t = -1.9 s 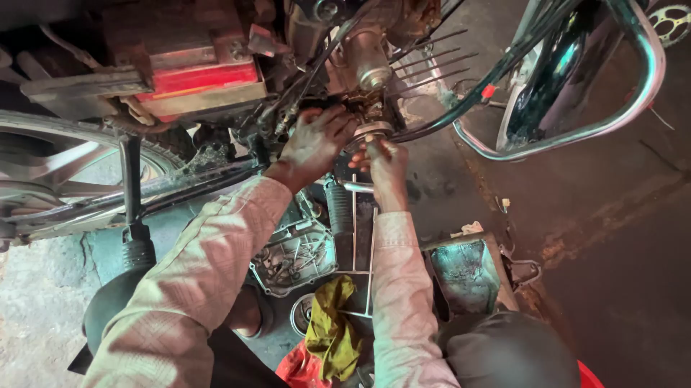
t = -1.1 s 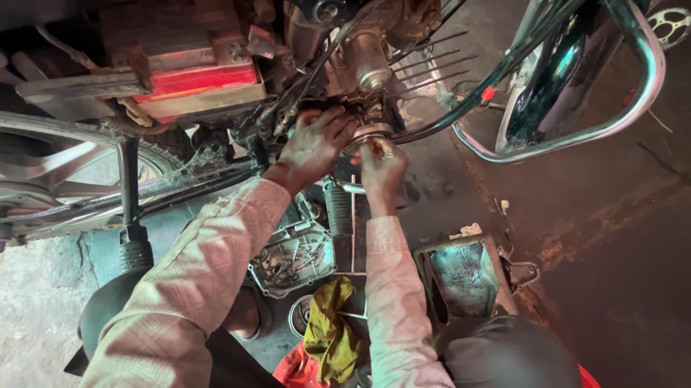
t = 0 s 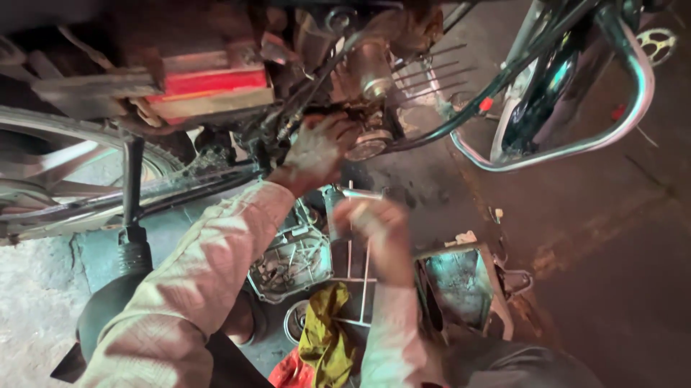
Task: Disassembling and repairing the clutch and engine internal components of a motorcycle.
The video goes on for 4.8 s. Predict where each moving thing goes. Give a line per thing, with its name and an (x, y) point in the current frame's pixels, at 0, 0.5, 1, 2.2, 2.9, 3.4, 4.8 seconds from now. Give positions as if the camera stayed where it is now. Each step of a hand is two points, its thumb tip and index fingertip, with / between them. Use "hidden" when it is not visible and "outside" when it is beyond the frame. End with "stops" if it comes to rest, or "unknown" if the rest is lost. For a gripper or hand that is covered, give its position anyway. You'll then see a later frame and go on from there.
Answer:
left hand: (338, 166)/(358, 127) (354, 160)/(360, 139) (355, 156)/(362, 136) (359, 154)/(371, 137) (364, 155)/(372, 139) (363, 154)/(370, 137) (370, 152)/(388, 133)
right hand: (353, 212)/(343, 211) (395, 141)/(384, 137) (395, 140)/(378, 139) (381, 160)/(385, 153) (369, 171)/(395, 154) (376, 172)/(392, 153) (368, 167)/(388, 141)

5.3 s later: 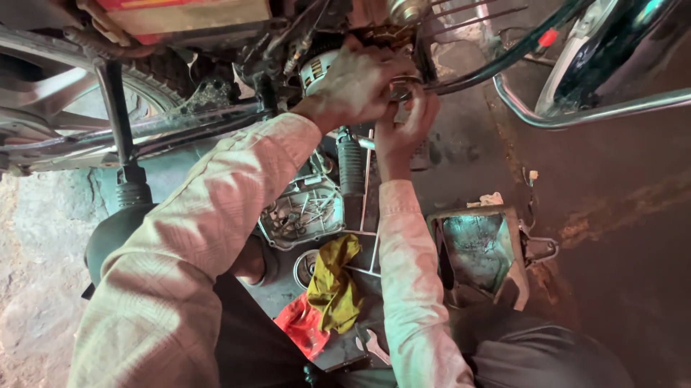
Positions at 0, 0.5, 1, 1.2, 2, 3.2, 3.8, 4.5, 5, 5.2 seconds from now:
left hand: (388, 98)/(411, 72) (399, 94)/(412, 78) (379, 91)/(401, 63) (379, 94)/(397, 73) (383, 100)/(384, 78) (367, 100)/(383, 81) (364, 98)/(375, 79) (352, 105)/(371, 76) (351, 102)/(369, 78) (351, 109)/(372, 77)
right hand: (396, 102)/(409, 82) (393, 90)/(407, 89) (384, 122)/(412, 92) (393, 113)/(411, 92) (424, 82)/(401, 84) (454, 92)/(454, 91) (445, 208)/(434, 203) (317, 211)/(318, 213) (417, 119)/(407, 119) (410, 118)/(402, 116)

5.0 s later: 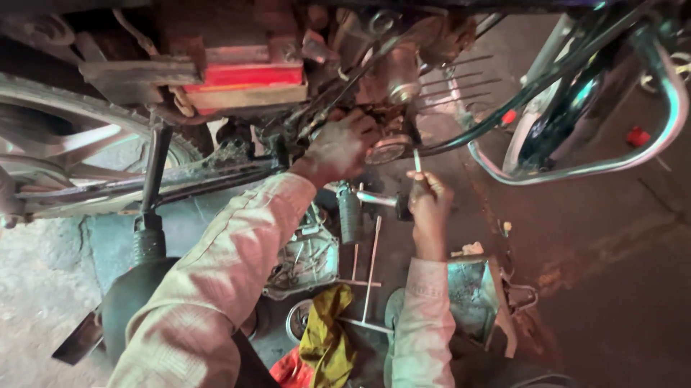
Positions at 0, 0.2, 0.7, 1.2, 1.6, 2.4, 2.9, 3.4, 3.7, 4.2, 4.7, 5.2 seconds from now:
small silver spanner: (418, 164) (406, 162) (410, 162) (410, 154) (403, 157) (394, 158) (398, 158) (390, 163) (392, 160) (390, 164) (394, 162) (386, 163)
right hand: (414, 176)/(405, 176) (406, 175)/(399, 172) (417, 170)/(411, 164) (418, 160)/(410, 152) (409, 156)/(407, 153) (393, 178)/(399, 153) (398, 163)/(395, 157) (391, 165)/(391, 155) (396, 163)/(396, 159) (401, 172)/(395, 161) (397, 172)/(385, 158) (379, 164)/(371, 157)

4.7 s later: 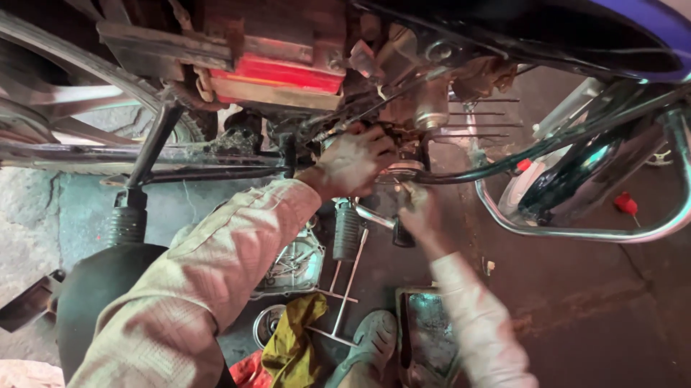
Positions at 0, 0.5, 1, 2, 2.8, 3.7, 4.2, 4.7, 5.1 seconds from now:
small silver spanner: (402, 186) (392, 184) (387, 194) (388, 190) hidden (397, 187) (398, 205) (399, 197) (395, 191)
right hand: (403, 197)/(394, 181) (384, 184)/(378, 175) (391, 190)/(386, 190) (396, 182)/(388, 172) (392, 190)/(386, 185) (438, 173)/(421, 186) (421, 186)/(404, 204) (401, 201)/(400, 195) (396, 194)/(397, 190)

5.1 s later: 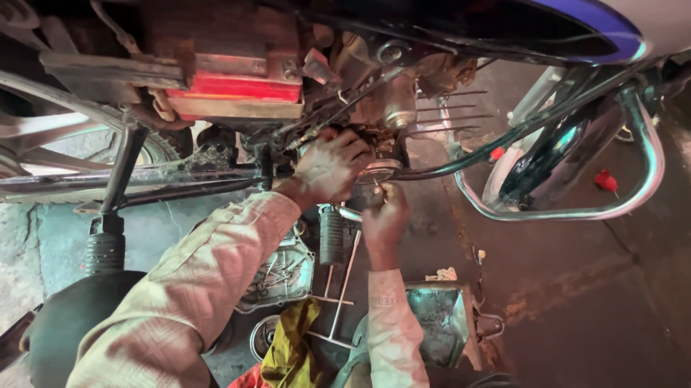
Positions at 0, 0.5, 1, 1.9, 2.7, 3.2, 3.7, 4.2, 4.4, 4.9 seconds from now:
small silver spanner: (377, 188) (358, 191) (365, 189) (379, 186) (359, 184) (374, 185) (391, 186) (389, 181) (392, 181) (371, 188)
left hand: (348, 181)/(369, 160) (361, 184)/(367, 161) (356, 185)/(368, 160) (345, 181)/(366, 161) (362, 183)/(365, 160) (347, 180)/(363, 161) (342, 180)/(365, 160) (342, 181)/(364, 158) (348, 176)/(363, 159) (349, 176)/(366, 159)
right hand: (377, 190)/(378, 186) (367, 178)/(358, 183) (367, 176)/(355, 183) (400, 172)/(391, 176) (359, 177)/(347, 174) (434, 176)/(423, 187) (389, 189)/(389, 183) (377, 187)/(378, 179) (392, 190)/(391, 177) (370, 189)/(369, 184)

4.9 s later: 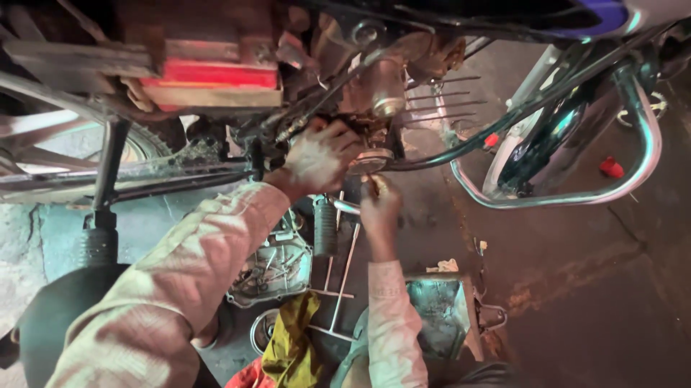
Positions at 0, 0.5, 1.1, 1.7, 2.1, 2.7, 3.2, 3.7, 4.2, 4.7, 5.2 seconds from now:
right hand: (368, 181)/(367, 176) (366, 171)/(359, 165) (361, 174)/(358, 168) (367, 171)/(363, 166) (368, 175)/(361, 179) (370, 184)/(366, 196) (374, 198)/(371, 206) (368, 193)/(368, 172) (363, 194)/(367, 180) (382, 193)/(385, 195) (384, 190)/(384, 189)

